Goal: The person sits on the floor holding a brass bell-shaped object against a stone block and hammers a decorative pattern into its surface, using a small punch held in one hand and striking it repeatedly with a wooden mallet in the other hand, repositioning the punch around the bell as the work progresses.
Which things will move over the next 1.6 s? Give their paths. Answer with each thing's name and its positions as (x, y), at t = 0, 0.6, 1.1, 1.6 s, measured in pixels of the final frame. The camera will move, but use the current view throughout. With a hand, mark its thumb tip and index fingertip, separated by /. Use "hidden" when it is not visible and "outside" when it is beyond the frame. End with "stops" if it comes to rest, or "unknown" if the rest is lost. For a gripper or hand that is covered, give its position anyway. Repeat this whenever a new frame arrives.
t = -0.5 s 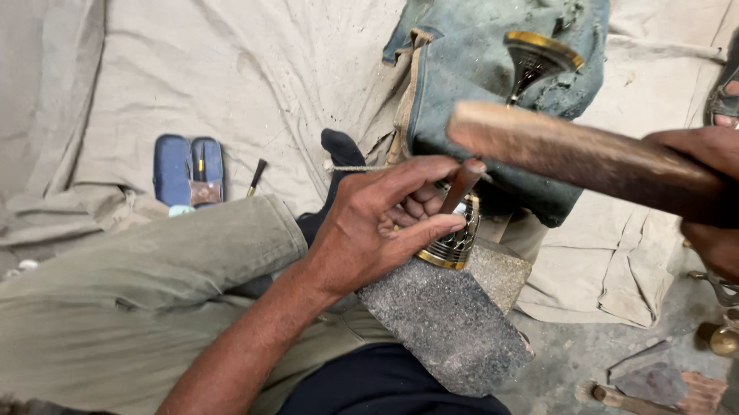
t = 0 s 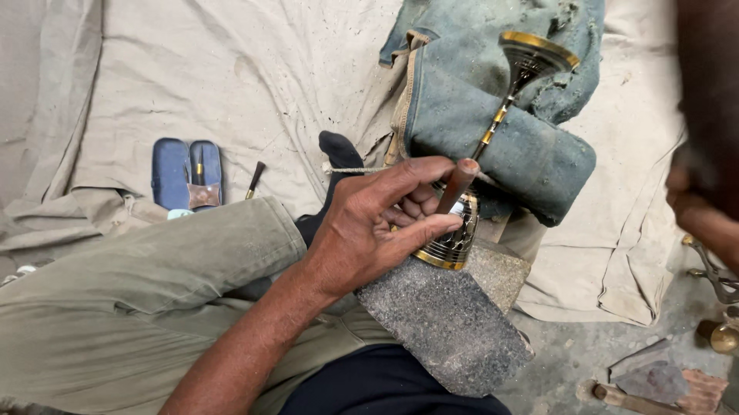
wooden mallet: (711, 104) (730, 239) (658, 117) (707, 227)
small brown punch: (457, 187) (449, 185) (448, 199) (503, 201)
left hand: (453, 229)/(454, 166) (449, 223)/(445, 159) (461, 227)/(458, 169) (494, 242)/(508, 180)
right hand: (659, 203)/(677, 186) (661, 198)/(693, 191) (641, 207)/(666, 196) (640, 255)/(669, 222)

